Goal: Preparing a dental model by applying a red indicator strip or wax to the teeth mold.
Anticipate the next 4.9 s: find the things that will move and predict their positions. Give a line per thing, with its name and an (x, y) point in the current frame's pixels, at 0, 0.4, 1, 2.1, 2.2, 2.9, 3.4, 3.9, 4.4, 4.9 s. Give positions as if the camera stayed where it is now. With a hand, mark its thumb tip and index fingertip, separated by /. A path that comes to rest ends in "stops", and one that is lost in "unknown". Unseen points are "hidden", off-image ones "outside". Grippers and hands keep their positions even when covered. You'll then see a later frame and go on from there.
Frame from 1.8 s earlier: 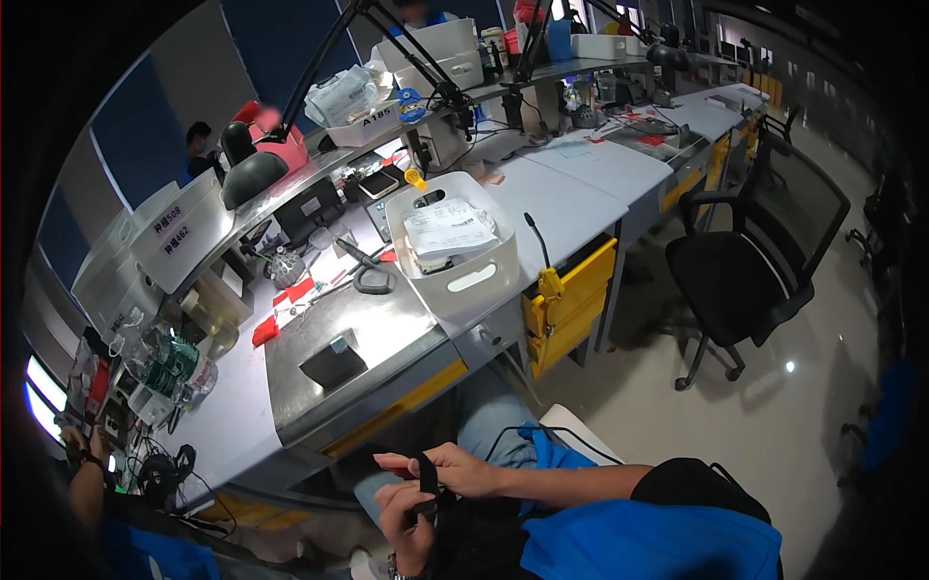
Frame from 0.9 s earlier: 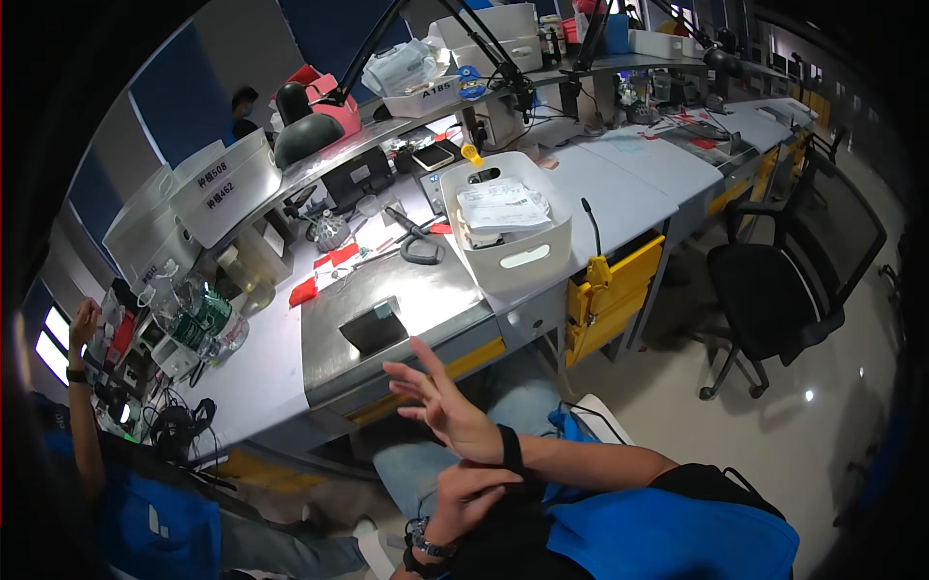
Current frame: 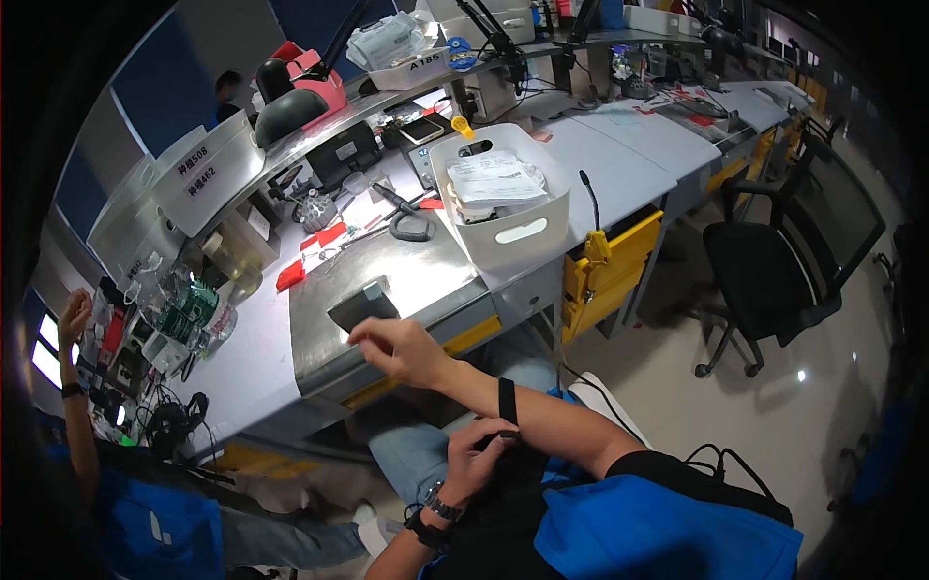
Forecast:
left hand: (510, 433)/(512, 428) (519, 442)/(523, 433) (528, 448)/(536, 437) (505, 404)/(502, 413) (507, 408)/(505, 415) (521, 412)/(521, 421) (479, 392)/(476, 376) (521, 390)/(544, 396) (511, 378)/(541, 376) (523, 388)/(537, 402)
right hand: (362, 347)/(358, 338) (409, 292)/(399, 288) (417, 376)/(411, 382) (445, 443)/(447, 440) (443, 444)/(444, 441) (423, 448)/(421, 445) (440, 376)/(439, 375) (441, 333)/(443, 336) (402, 316)/(399, 322) (437, 349)/(438, 344)

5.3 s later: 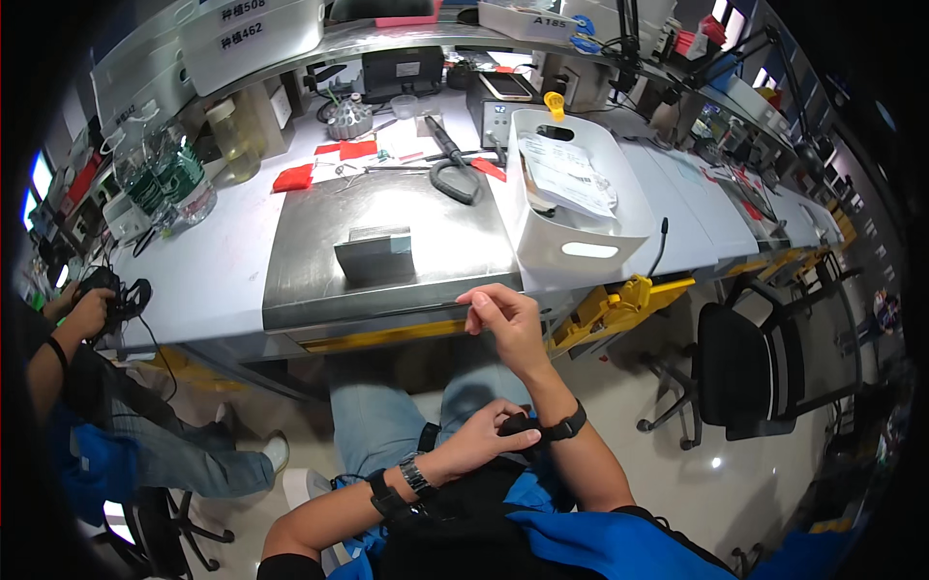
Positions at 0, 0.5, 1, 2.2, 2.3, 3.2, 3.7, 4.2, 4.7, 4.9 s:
left hand: (535, 429)/(523, 422) (249, 343)/(292, 381) (308, 198)/(329, 215) (197, 160)/(229, 125) (182, 200)/(170, 187) (386, 371)/(414, 389) (347, 236)/(369, 246) (302, 173)/(371, 149) (363, 172)/(490, 185) (408, 200)/(522, 220)
right hand: (473, 299)/(459, 304) (480, 393)/(476, 388) (485, 390)/(480, 384) (484, 364)/(482, 359) (485, 361)/(482, 356) (499, 374)/(494, 366) (508, 392)/(501, 390) (474, 372)/(469, 371) (458, 369)/(455, 369) (476, 353)/(471, 354)

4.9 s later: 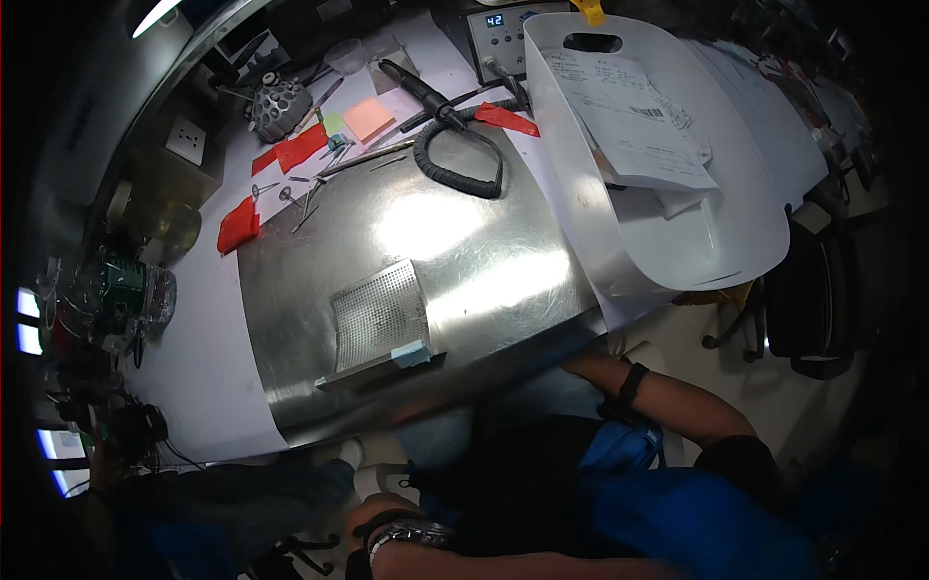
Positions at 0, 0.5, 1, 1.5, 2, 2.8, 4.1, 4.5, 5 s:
white plastic bin with yellow clip: (650, 154) (650, 154) (650, 154) (650, 154) (650, 154) (651, 152) (669, 146) (485, 215) (195, 431)
white and pink paper forms: (630, 122) (630, 122) (630, 122) (621, 82) (685, 156) (686, 147) stops
right hand: (534, 344)/(528, 342) (532, 354)/(527, 350) (715, 365)/(712, 324) (677, 133)/(661, 98) (729, 225)/(697, 186) (660, 296)/(674, 281) (801, 265)/(808, 245) (772, 516)/(800, 486) (223, 504)/(223, 504)

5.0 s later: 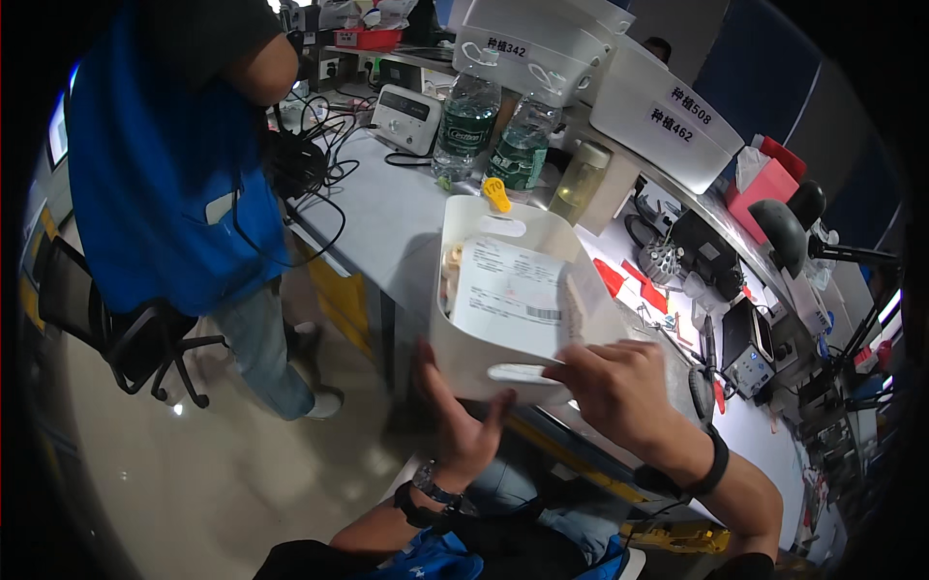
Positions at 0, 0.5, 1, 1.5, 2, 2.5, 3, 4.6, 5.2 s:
white plastic bin with yellow clip: (511, 302) (444, 236) stops
white and pink paper forms: (514, 296) (514, 296) (465, 258) (452, 258) (437, 276) (420, 284) (420, 284) hidden hidden
dental model with teeth and pink gums: (768, 408) (768, 408) (768, 408) (429, 220) (428, 218) (448, 211) (458, 258) (538, 130) (572, 169)
plaster dental cast on white base: (764, 429) (764, 429) (764, 429) (764, 429) (764, 429) (428, 234) (437, 224) hidden (583, 288)
black square case with round window: (482, 223) (482, 223) (482, 223) (482, 223) (482, 223) (482, 223) (476, 243) hidden hidden
left hand: (511, 394)/(424, 345) (379, 305)/(347, 276) (446, 236)/(451, 213) (455, 262)/(443, 259) (444, 259)/(435, 244) (433, 250)/(428, 214) (428, 250)/(426, 210) (572, 292)/(590, 260) (666, 461)/(681, 430)
right hand: (560, 374)/(573, 377) (461, 209)/(472, 214) (461, 253)/(455, 264) (450, 224)/(441, 196) (441, 228)/(431, 195) (453, 215)/(452, 195) (480, 260)/(477, 242) (656, 175)/(624, 179) (673, 221)/(648, 216)

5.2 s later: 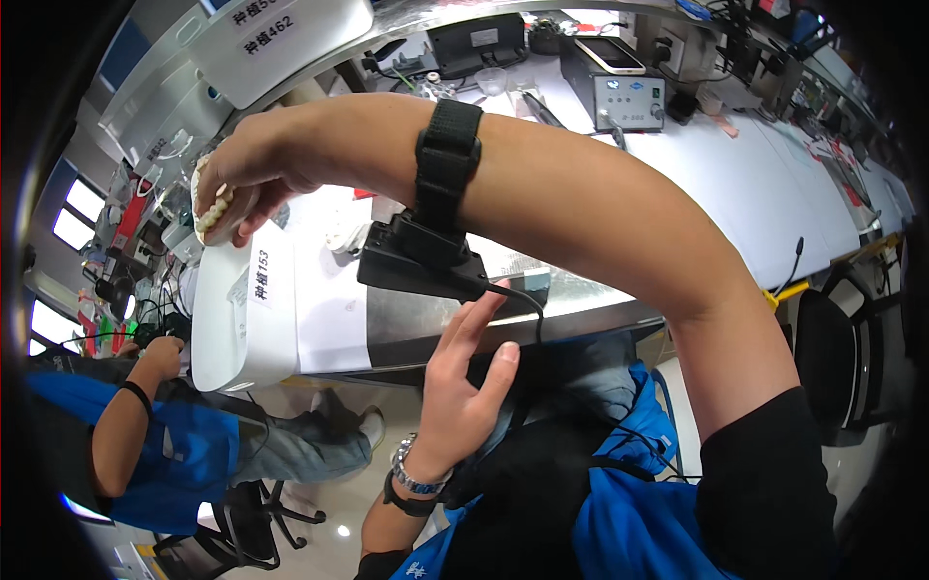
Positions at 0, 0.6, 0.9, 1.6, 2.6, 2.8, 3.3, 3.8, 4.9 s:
dental model with teeth and pink gums: (218, 203) (436, 125) (492, 182) (486, 184) (474, 174) (470, 170) (471, 164) (470, 168) (471, 173)
black square case with round window: hidden hidden (472, 197) (468, 210) (416, 185) stops
left hand: (513, 346)/(508, 293) (613, 387)/(618, 365) (472, 304)/(489, 270) (465, 168)/(480, 173) (476, 179)/(466, 162) (472, 179)/(461, 154) (476, 182)/(463, 147) (475, 189)/(460, 151) (472, 181)/(458, 153)
right hand: (203, 213)/(206, 224) (417, 126)/(415, 129) (483, 187)/(479, 186) (485, 186)/(485, 168) (481, 187)/(484, 147) (481, 188)/(479, 149) (486, 182)/(481, 144) (492, 182)/(476, 142) (483, 177)/(484, 152)

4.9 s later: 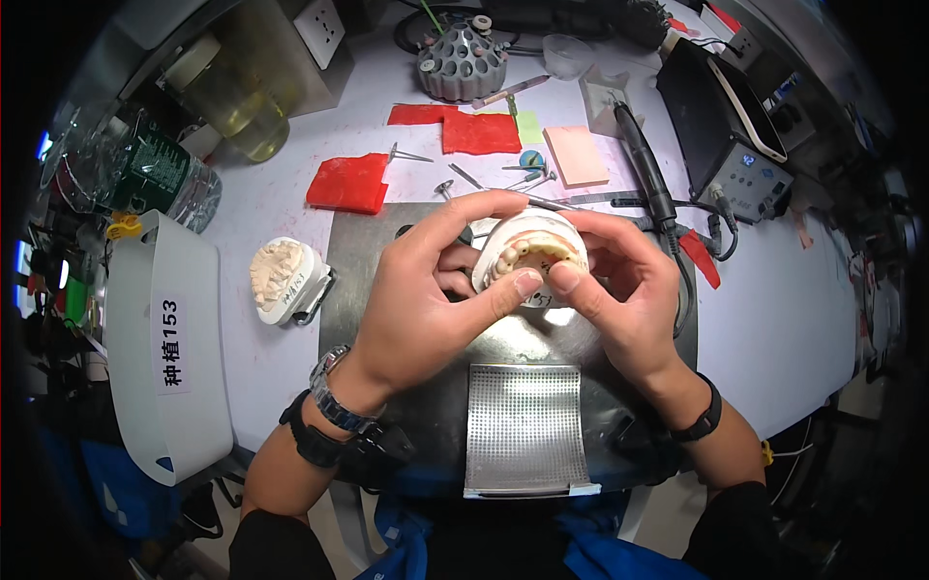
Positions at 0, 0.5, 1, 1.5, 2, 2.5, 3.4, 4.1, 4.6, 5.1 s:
dental model with teeth and pink gums: (531, 258) (533, 290) (524, 296) (520, 296) (523, 301) (523, 298) (527, 298) (516, 304) (518, 303) (523, 307)
narrow red indicator strip: (700, 258) (700, 258) (700, 258) (700, 258) (700, 258) (704, 259) (534, 217) (540, 262) (530, 289) (532, 287)
left hand: (531, 283)/(514, 203) (516, 293)/(506, 255) (515, 282)/(516, 253) (516, 278)/(509, 255) (503, 273)/(505, 248) (519, 279)/(520, 250) (515, 270)/(511, 252) (518, 264)/(509, 254) (515, 279)/(510, 257) (516, 281)/(510, 259)
right hand: (552, 279)/(562, 218) (541, 279)/(539, 244) (542, 280)/(557, 258) (546, 274)/(557, 260) (529, 282)/(541, 261) (714, 242)/(707, 242) (557, 245)/(572, 253) (551, 285)/(568, 281) (541, 289)/(558, 282) (546, 278)/(554, 259)

